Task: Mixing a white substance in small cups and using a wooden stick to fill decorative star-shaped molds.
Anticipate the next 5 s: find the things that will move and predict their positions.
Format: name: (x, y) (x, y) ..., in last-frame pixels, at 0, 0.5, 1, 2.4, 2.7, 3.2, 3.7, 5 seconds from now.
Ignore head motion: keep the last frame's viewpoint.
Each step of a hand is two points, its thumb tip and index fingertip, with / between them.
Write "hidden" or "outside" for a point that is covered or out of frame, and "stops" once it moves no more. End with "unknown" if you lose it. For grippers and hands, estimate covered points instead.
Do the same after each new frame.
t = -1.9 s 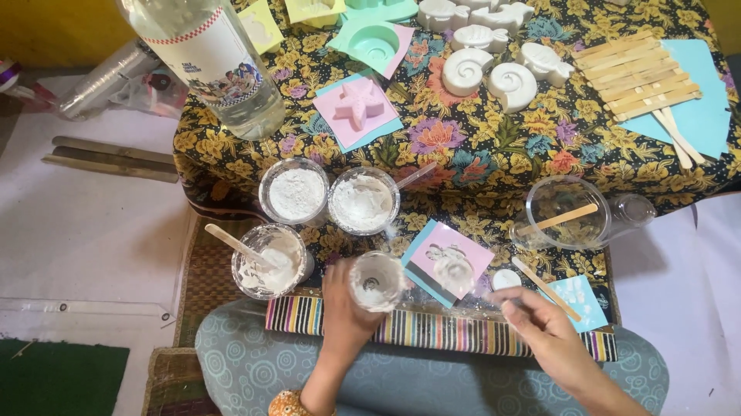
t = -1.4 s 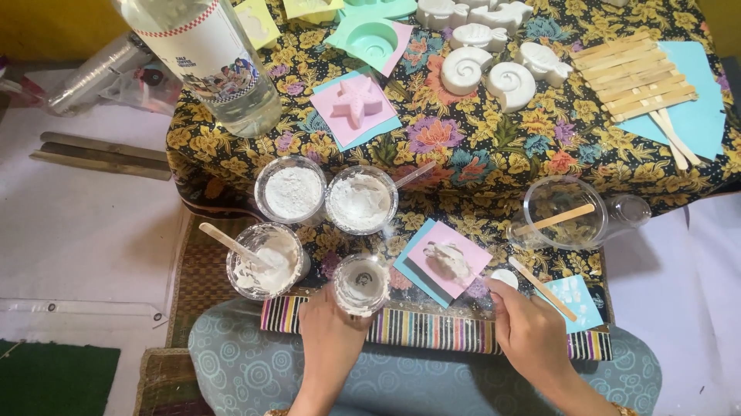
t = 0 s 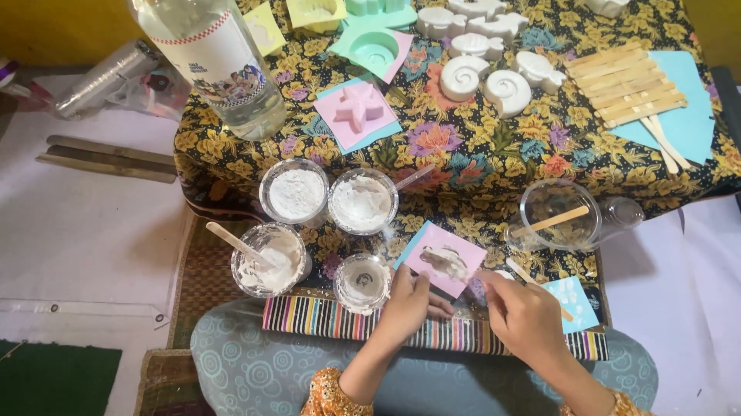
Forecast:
paste-coated plastic spoon: (454, 267) (468, 265) (345, 270) hidden (335, 267) stops
pink silicone mold with white paste: (443, 260) (443, 262) hidden (441, 250) (427, 239) (440, 268) stops
paste-tipped wooden stick: (240, 245) (240, 245) (240, 245) (240, 245) (211, 244) (490, 241) (473, 270) (466, 268)
left hand: (427, 274)/(425, 265) (420, 274)/(392, 261) (417, 270)/(433, 278) (416, 276)/(436, 259) (418, 283)/(425, 264) (412, 279)/(414, 270) (412, 276)/(410, 254) (413, 277)/(416, 255)
right hand: (489, 289)/(478, 277) (508, 283)/(500, 280) (377, 264)/(397, 270) (280, 278)/(283, 247) (190, 248)/(204, 249) (515, 227)/(528, 230) (495, 262)/(499, 276) (485, 261)/(492, 270)

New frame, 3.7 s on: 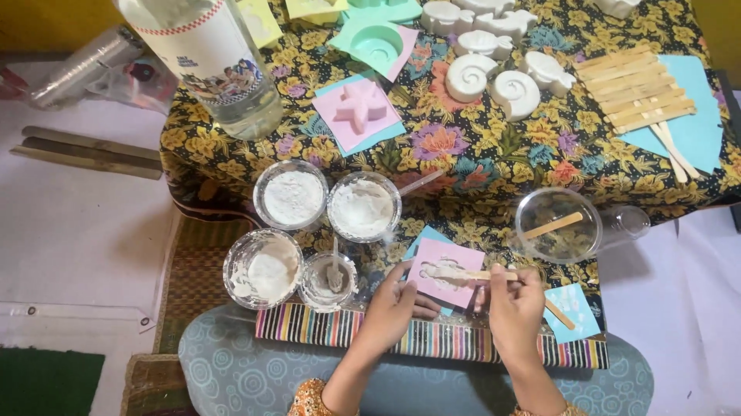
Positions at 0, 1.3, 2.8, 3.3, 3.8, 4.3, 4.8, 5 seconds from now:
paste-tipped wooden stick: (475, 275) (469, 273) (459, 297) (452, 298) (469, 289) (468, 275) stops
left hand: (416, 283)/(412, 258) (416, 284)/(418, 260) (424, 276)/(441, 279) (425, 275)/(443, 277) (424, 276)/(440, 275) (422, 276)/(422, 260) stops
right hand: (499, 269)/(503, 283) (490, 267)/(497, 277) (467, 322)/(468, 320) (469, 325)/(474, 328) (487, 310)/(485, 301) (489, 285)/(484, 284) (495, 276)/(476, 275) (496, 274)/(477, 278)

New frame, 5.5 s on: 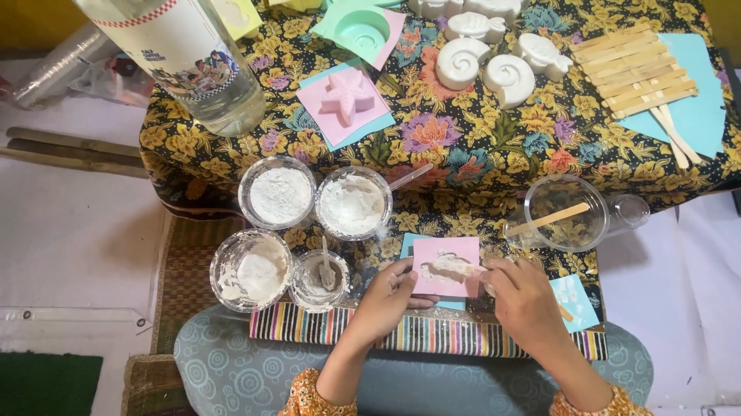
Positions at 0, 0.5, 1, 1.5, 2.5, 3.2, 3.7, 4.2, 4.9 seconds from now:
paste-tipped wooden stick: (468, 269) (460, 272) (463, 264) (469, 270) (462, 288) (464, 284) (471, 296) (469, 279) (486, 274)
left hand: (417, 273)/(413, 256) (413, 272)/(400, 257) (415, 276)/(405, 257) (416, 272)/(424, 284) (421, 270)/(423, 277) (421, 274)/(422, 285) (421, 276)/(422, 290) (421, 276)/(418, 290) (436, 302)/(446, 290)
right hand: (496, 281)/(486, 277) (485, 283)/(478, 279) (498, 279)/(482, 269) (487, 299)/(490, 298) (476, 318)/(476, 308) (482, 312)/(475, 293) (488, 339)/(491, 335) (486, 309)/(490, 305) (510, 301)/(507, 297)

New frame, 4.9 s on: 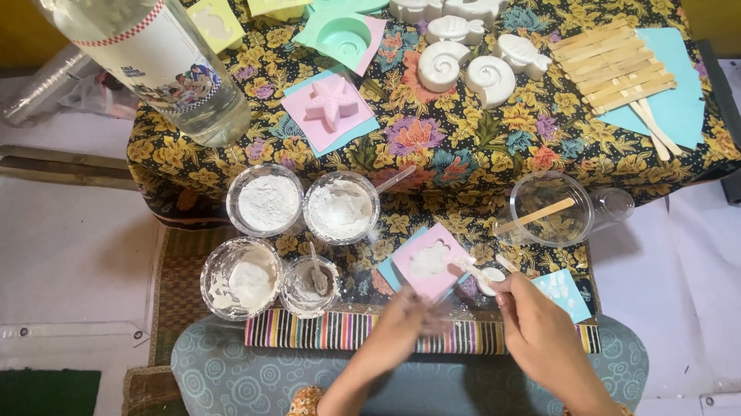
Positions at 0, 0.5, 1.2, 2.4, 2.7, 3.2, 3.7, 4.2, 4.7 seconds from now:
paste-tipped wooden stick: (476, 273) (447, 276) (449, 295) (451, 278) (445, 275) (448, 278) (445, 281) (443, 275) (444, 267)
left hand: (427, 303)/(437, 290) (413, 270)/(420, 279) (420, 276)/(418, 294) (412, 261)/(422, 267) (413, 260)/(425, 263) (412, 265)/(425, 270) (411, 263)/(426, 259) (413, 264)/(429, 269) (411, 262)/(420, 271)
right hand: (500, 299)/(497, 295) (451, 302)/(456, 297) (459, 335)/(454, 322) (476, 313)/(466, 303) (466, 308)/(456, 296) (465, 311)/(461, 302) (468, 318)/(462, 308) (457, 293)/(457, 290) (478, 292)/(464, 291)

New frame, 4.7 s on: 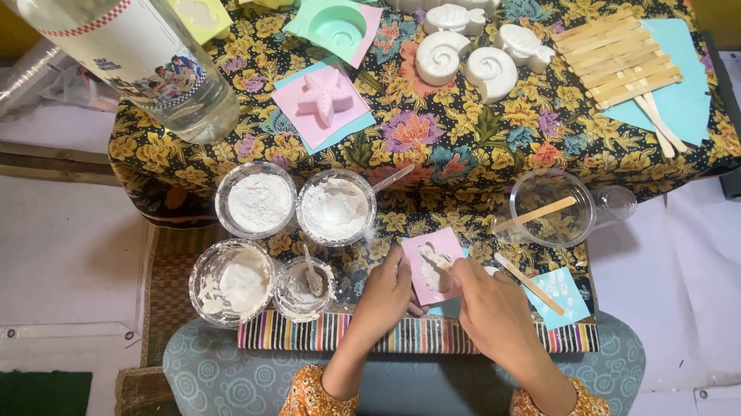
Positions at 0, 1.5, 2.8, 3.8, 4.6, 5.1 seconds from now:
paste-tipped wooden stick: (442, 266) (446, 279) (456, 285) (462, 290) (451, 280) (449, 279)
right hand: (477, 292)/(462, 291) (466, 319)/(460, 303) (467, 324)/(464, 312) (501, 309)/(463, 310) (491, 288)/(466, 290) (481, 301)/(460, 289)

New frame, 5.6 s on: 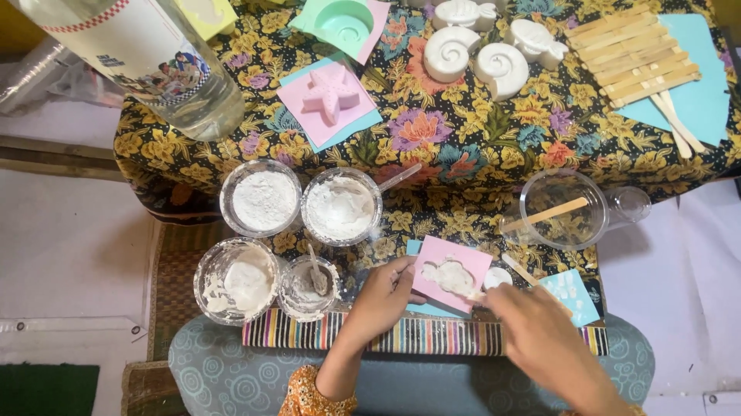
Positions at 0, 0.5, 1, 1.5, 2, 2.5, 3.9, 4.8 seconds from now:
pink silicone mold with white paste: (450, 274) (440, 259) stops
paste-tipped wooden stick: (475, 297) (482, 269) (450, 261) (445, 255) (464, 264) (458, 265) (460, 264) (467, 272)
left hand: (416, 268)/(431, 261) (409, 268)/(419, 257) (410, 270)/(417, 253) (409, 270)/(411, 251) (409, 270)/(414, 252) (408, 269)/(410, 251) (409, 269)/(419, 254) (409, 269)/(418, 254)
right hand: (519, 321)/(486, 313) (519, 296)/(509, 293) (482, 279)/(475, 279) (487, 266)/(477, 274) (495, 277)/(480, 276) (496, 268)/(476, 274) (497, 273)/(478, 273) (520, 296)/(492, 290)

